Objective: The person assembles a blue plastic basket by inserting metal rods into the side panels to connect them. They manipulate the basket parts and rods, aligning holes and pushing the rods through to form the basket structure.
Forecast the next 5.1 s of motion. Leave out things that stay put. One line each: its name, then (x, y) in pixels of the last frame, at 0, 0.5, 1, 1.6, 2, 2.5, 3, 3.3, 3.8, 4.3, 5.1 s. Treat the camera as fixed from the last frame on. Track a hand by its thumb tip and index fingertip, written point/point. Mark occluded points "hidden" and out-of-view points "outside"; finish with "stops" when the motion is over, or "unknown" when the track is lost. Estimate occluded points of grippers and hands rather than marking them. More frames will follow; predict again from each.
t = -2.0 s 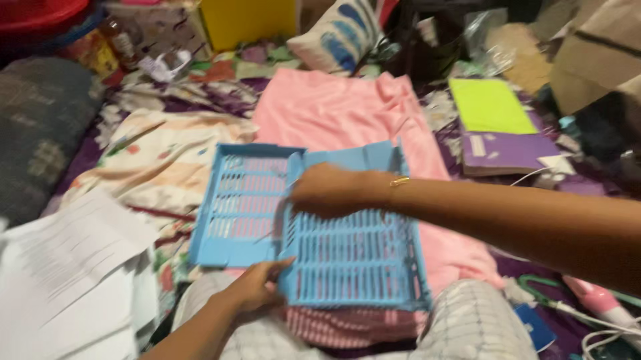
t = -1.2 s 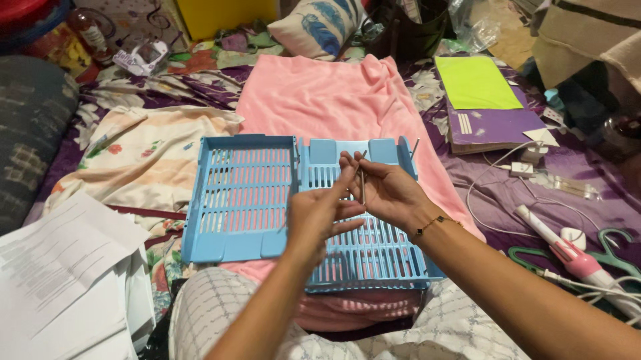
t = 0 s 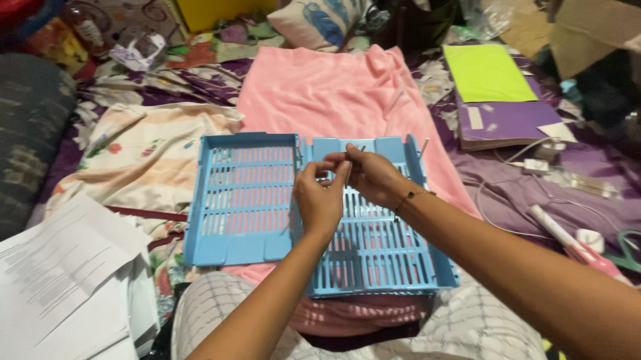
bunch of thin metal rods: (353, 160) (301, 147) (297, 144) (306, 151) (305, 150) (292, 135) (279, 120) (271, 111) (367, 175) (389, 179) (409, 162)
left hand: (344, 168)/(331, 171) (310, 187)/(296, 178) (309, 187)/(298, 170) (311, 191)/(304, 176) (311, 188)/(299, 168) (316, 196)/(304, 177) (312, 199)/(302, 173) (316, 197)/(306, 175) (324, 154)/(299, 147) (384, 163)/(387, 152) (372, 254)/(353, 182)
right hand: (351, 147)/(332, 158) (290, 155)/(297, 145) (299, 148)/(305, 147) (314, 146)/(311, 150) (304, 147)/(304, 149) (307, 148)/(307, 149) (311, 148)/(316, 146) (313, 122)/(316, 120) (362, 160)/(355, 163) (380, 166)/(394, 173) (417, 155)/(424, 151)

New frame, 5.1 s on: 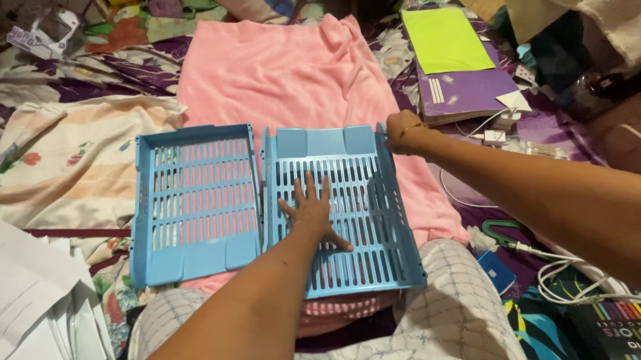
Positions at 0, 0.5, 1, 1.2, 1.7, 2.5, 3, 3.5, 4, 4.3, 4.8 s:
blue slotted plastic tray: (339, 208) (331, 208) (340, 204) (338, 209) (339, 211) (337, 223) stops
bunch of thin metal rods: (377, 156) (389, 141) (380, 134) (392, 202) (400, 202) (363, 242) (357, 247) (358, 249) (353, 250) (336, 238) (342, 216)
left hand: (346, 255)/(320, 178) (341, 255)/(325, 178) (325, 220)/(303, 175) (282, 232)/(243, 212) (273, 248)/(265, 259) (376, 267)/(351, 177) (370, 268)/(352, 171) (366, 273)/(353, 184) (361, 277)/(362, 197) (350, 209)/(333, 205) (331, 203)/(335, 201)
right hand: (385, 143)/(391, 138) (382, 140)/(381, 138) (376, 111)/(383, 128) (383, 166)/(390, 177) (402, 164)/(410, 179) (344, 198)/(345, 203) (338, 203)/(337, 198) (335, 205)/(352, 207) (335, 209)/(337, 218) (333, 199)/(322, 194) (347, 187)/(337, 173)

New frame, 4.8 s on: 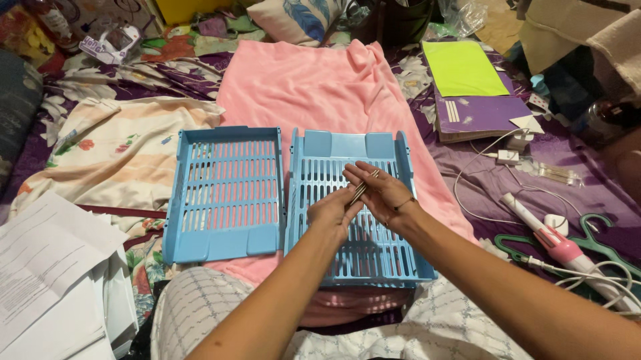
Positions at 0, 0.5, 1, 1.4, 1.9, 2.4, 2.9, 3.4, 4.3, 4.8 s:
blue slotted plastic tray: (356, 207) (356, 207) (356, 207) (356, 207) (356, 207) (356, 207) (356, 207) (351, 200) (349, 170) (349, 174)
bunch of thin metal rods: (362, 188) (362, 180) (374, 177) (355, 178) (307, 179) (232, 207) (231, 207) (230, 216) stops
left hand: (349, 190)/(352, 190) (307, 169)/(352, 161) (306, 150)/(370, 156) (346, 194)/(348, 202) (299, 193)/(304, 194) (232, 211)/(234, 216) (227, 196)/(225, 205) (362, 244)/(344, 215) (351, 196)/(357, 203) (347, 207)/(343, 227)
right hand: (365, 172)/(356, 163) (380, 153)/(342, 148) (407, 129)/(353, 143) (350, 176)/(336, 142) (317, 171)/(326, 155) (372, 208)/(366, 204) (380, 200)/(373, 198) (410, 218)/(406, 223) (368, 195)/(360, 193) (371, 249)/(373, 248)

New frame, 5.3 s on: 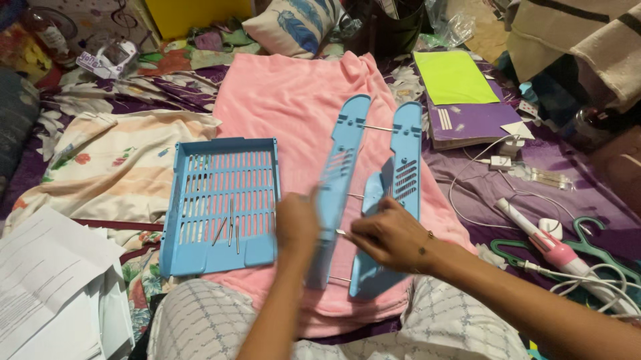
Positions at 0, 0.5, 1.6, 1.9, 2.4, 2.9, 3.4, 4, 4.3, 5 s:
blue slotted plastic tray: (337, 185) (345, 184) (339, 219) (338, 220) (307, 218) (326, 219) (339, 170) (316, 200) (329, 154) (312, 186)
blue slotted plastic tray: (391, 200) (396, 205) (408, 229) (406, 232) (402, 228) (400, 228) (416, 168) (387, 203) (398, 167) (365, 191)
left hand: (317, 182)/(307, 215) (333, 175)/(318, 210) (343, 116)/(340, 155) (339, 111)/(335, 152) (326, 107)/(325, 145) (325, 104)/(324, 154) (321, 135)/(318, 174) (304, 99)/(315, 110) (318, 150)/(324, 146) (303, 187)/(312, 210)
right hand: (350, 242)/(371, 249) (347, 257)/(358, 263) (374, 181)/(380, 178) (373, 184)/(379, 181) (384, 177)/(392, 174) (441, 71)/(440, 86) (453, 109)/(447, 111) (407, 230)/(423, 185) (409, 238)/(436, 195) (337, 219)/(344, 217)

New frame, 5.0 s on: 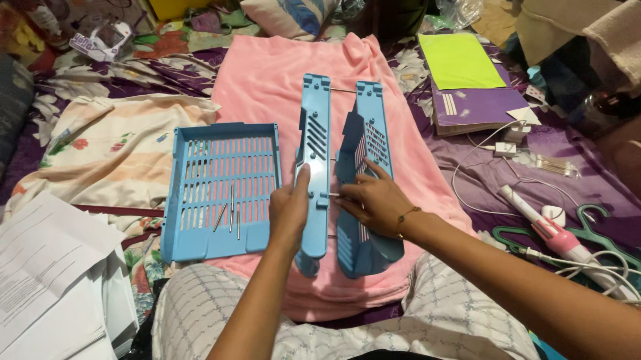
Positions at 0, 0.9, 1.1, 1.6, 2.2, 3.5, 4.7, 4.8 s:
blue slotted plastic tray: (314, 170) (333, 177) (337, 177) (326, 201) (335, 214) (304, 206) (210, 101) (186, 111)
blue slotted plastic tray: (369, 175) (395, 192) (398, 193) (394, 208) (406, 215) (416, 217) (425, 213) (422, 217)
left hand: (305, 171)/(314, 195) (304, 171)/(303, 202) (316, 172)/(313, 200) (335, 95)/(332, 120) (341, 71)/(342, 111) (316, 62)/(307, 113) (186, 18)/(169, 42) (195, 29)/(167, 33)
right hand: (340, 204)/(347, 202) (359, 226)/(371, 228) (359, 224)/(368, 226) (355, 250)/(360, 248) (369, 121)/(371, 114) (414, 124)/(409, 120) (427, 112)/(432, 116) (423, 114)/(426, 116)

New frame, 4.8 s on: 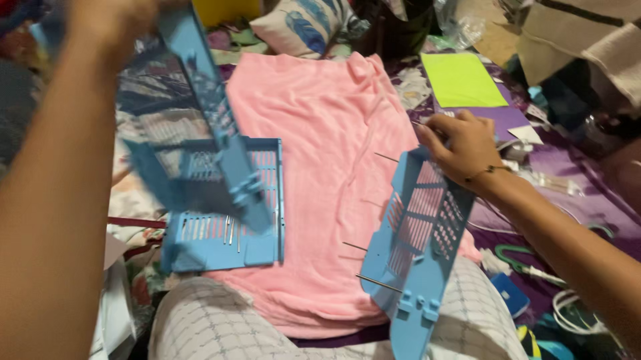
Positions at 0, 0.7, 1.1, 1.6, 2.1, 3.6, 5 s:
blue slotted plastic tray: (190, 125) (213, 206) (216, 202) (221, 198) (221, 199) (232, 201) (232, 201)
blue slotted plastic tray: (421, 235) (421, 215) (404, 210) (393, 210) (396, 214) (373, 249) (396, 218)
left hand: (203, 49)/(176, 52) (267, 132)/(261, 129) (236, 142)/(224, 144) (162, 249)/(157, 249) (159, 254)/(156, 258) (292, 271)/(293, 270) (385, 256)/(391, 250)
right hand: (421, 133)/(425, 135) (400, 135)/(407, 138) (388, 128)/(394, 130) (376, 124)/(384, 127) (378, 123)/(387, 126) (439, 142)/(429, 157) (398, 212)/(430, 203)

